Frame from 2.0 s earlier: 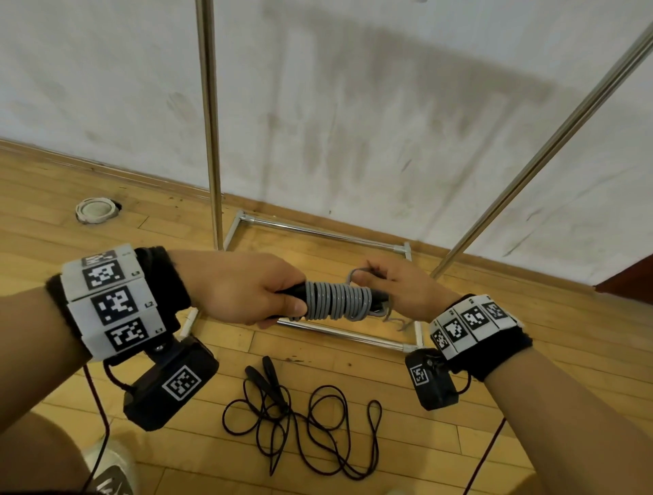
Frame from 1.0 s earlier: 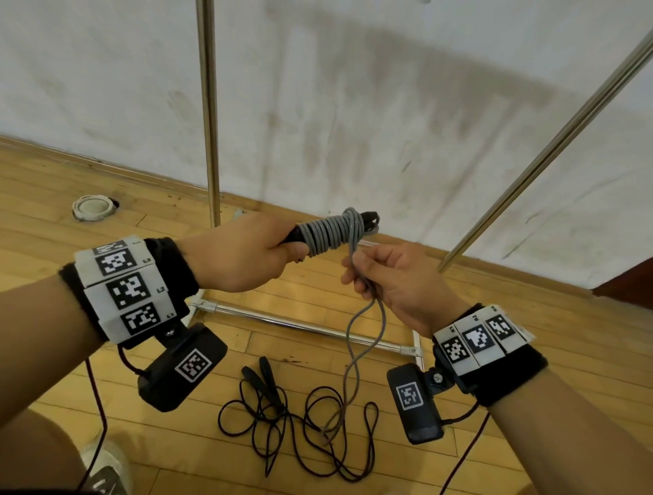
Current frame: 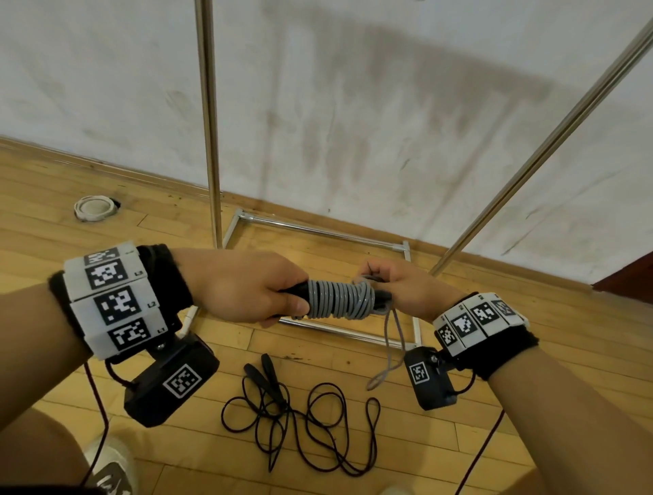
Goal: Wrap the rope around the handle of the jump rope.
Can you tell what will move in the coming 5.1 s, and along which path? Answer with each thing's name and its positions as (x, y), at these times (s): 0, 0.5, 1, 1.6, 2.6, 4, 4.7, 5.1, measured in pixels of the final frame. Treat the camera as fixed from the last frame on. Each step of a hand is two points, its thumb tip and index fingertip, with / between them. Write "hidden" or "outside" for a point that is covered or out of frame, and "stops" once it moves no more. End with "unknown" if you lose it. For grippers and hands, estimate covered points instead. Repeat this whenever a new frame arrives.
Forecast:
gray jump rope with black handles: (337, 299) (322, 278) (325, 228) (331, 226) (324, 299) (337, 260) (306, 272) (311, 267)
left hand: (310, 302)/(292, 312) (302, 284)/(288, 288) (306, 239)/(295, 250) (307, 240)/(300, 255) (307, 304)/(288, 310) (329, 248)/(298, 296) (340, 264)/(323, 268) (345, 276)/(329, 273)
right hand: (354, 290)/(358, 291) (353, 267)/(350, 274) (343, 254)/(347, 258) (342, 270)/(341, 293) (345, 249)/(347, 269) (334, 283)/(340, 243) (321, 284)/(314, 261) (333, 282)/(346, 287)

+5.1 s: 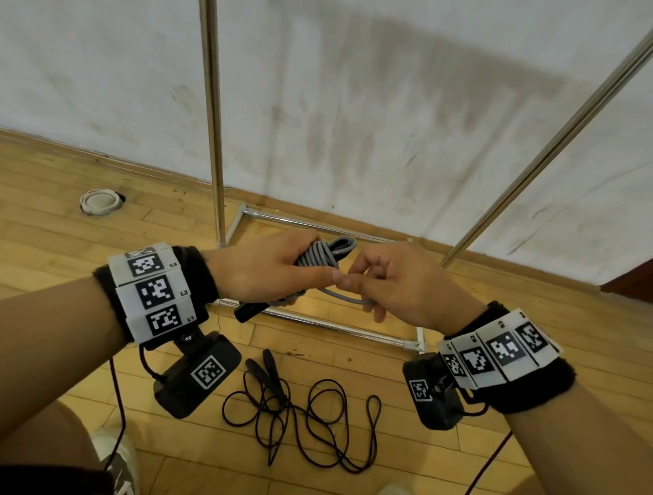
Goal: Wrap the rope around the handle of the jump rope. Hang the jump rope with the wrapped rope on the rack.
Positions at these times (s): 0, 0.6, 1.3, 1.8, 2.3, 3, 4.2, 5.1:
gray jump rope with black handles: (311, 261) (313, 250) (311, 255) (309, 272) (310, 266) (306, 289) (323, 292) outside
left hand: (346, 271)/(329, 268) (340, 265)/(318, 248) (337, 259)/(308, 264) (339, 300)/(308, 274) (339, 275)/(311, 274) (341, 250)/(328, 273) (354, 239)/(365, 238) outside
right hand: (334, 277)/(347, 283) (350, 265)/(350, 269) (337, 256)/(341, 241) (326, 264)/(335, 261) (333, 271)/(338, 257) (358, 230)/(351, 237) (378, 209)/(373, 212) outside

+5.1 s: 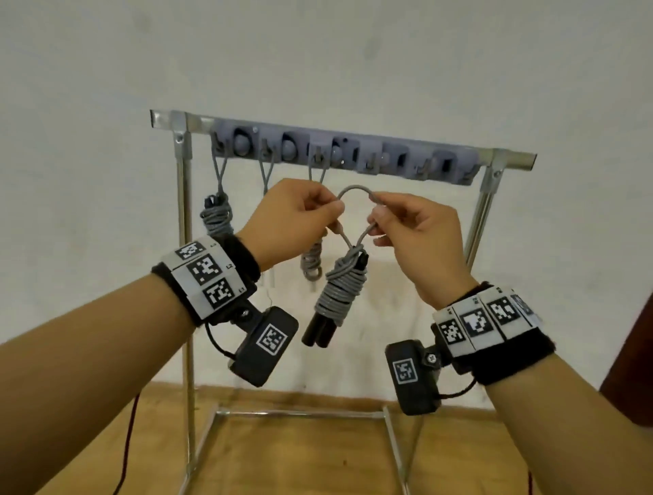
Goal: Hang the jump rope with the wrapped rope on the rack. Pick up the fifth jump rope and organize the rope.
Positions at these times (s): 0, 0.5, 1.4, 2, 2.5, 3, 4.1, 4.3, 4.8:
gray jump rope with black handles: (342, 289) (371, 230) (310, 371) stops
left hand: (339, 201)/(339, 213) (357, 174)/(358, 184) outside outside outside outside outside (252, 488)/outside (293, 458)/(290, 478)
right hand: (380, 208)/(372, 193) (384, 174)/(382, 174) outside outside outside outside (390, 397)/(387, 405) (366, 422)/(368, 416) (296, 463)/(303, 464)

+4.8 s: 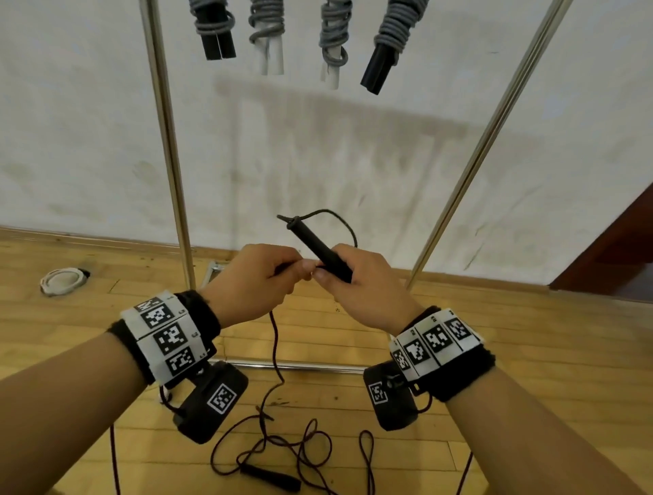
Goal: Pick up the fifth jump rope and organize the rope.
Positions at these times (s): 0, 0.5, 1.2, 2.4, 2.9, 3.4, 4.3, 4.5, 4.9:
black jump rope: (280, 388) (263, 385) (259, 398) (262, 399) (263, 387) (306, 327) (306, 319) (307, 339) (273, 363)
left hand: (312, 259)/(307, 280) (260, 289)/(259, 308) (297, 279)/(295, 301) (299, 278)/(293, 303) (276, 322)/(274, 341) (295, 301)/(292, 317) (266, 295)/(262, 314) (287, 301)/(289, 317) (297, 298)/(287, 312)
right hand: (314, 269)/(321, 271) (355, 241)/(366, 253) (298, 290)/(295, 292) (298, 289)/(300, 296) (361, 245)/(367, 260) (331, 289)/(333, 290) (364, 273)/(362, 270) (342, 292)/(340, 285) (317, 280)/(323, 286)

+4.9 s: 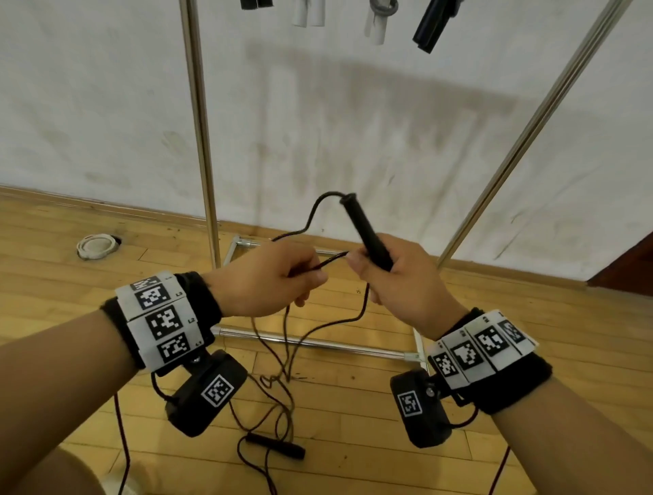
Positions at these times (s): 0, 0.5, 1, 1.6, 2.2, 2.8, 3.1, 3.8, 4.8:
black jump rope: (301, 337) (344, 333) (287, 324) (305, 313) (297, 329) (345, 276) (304, 321) (354, 288) (309, 295)
left hand: (327, 273)/(316, 286) (293, 291)/(295, 307) (328, 263)/(327, 278) (305, 283)/(300, 301) (318, 256)/(312, 270) (285, 260)/(285, 266) (301, 260)/(300, 267) (279, 264)/(281, 274) (293, 283)/(292, 294)
right hand: (349, 254)/(355, 262) (405, 230)/(402, 231) (336, 269)/(339, 274) (401, 198)/(401, 210) (328, 253)/(339, 264) (376, 222)/(378, 226) (330, 253)/(328, 241) (399, 204)/(402, 209) (370, 201)/(375, 213)

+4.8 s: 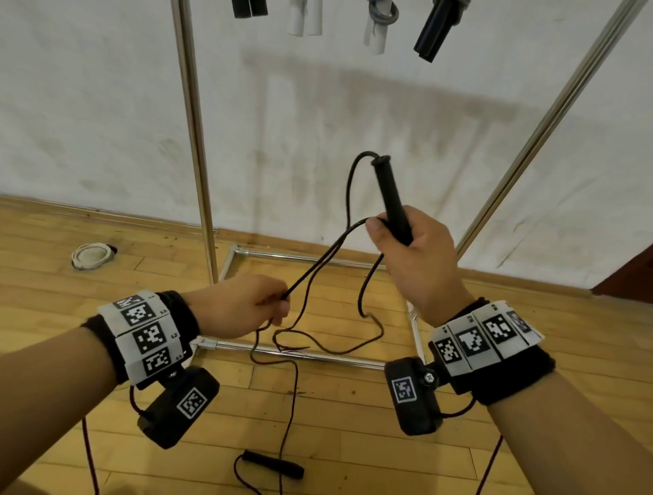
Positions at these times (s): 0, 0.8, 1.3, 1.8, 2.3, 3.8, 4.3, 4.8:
black jump rope: (306, 316) (287, 347) (332, 311) (287, 337) (305, 318) (313, 321) (290, 335) (330, 319)
left hand: (289, 302)/(289, 314) (314, 257)/(318, 268) (279, 279)/(275, 282) (301, 259)/(292, 271) (267, 269)/(276, 267) (273, 267)/(276, 285) (300, 263)/(298, 276) (280, 296)/(278, 312)
right hand: (370, 218)/(375, 231) (325, 261)/(329, 266) (389, 200)/(392, 215) (304, 248)/(304, 242) (354, 214)/(358, 223) (367, 224)/(364, 214) (325, 245)/(334, 255) (382, 215)/(381, 210)

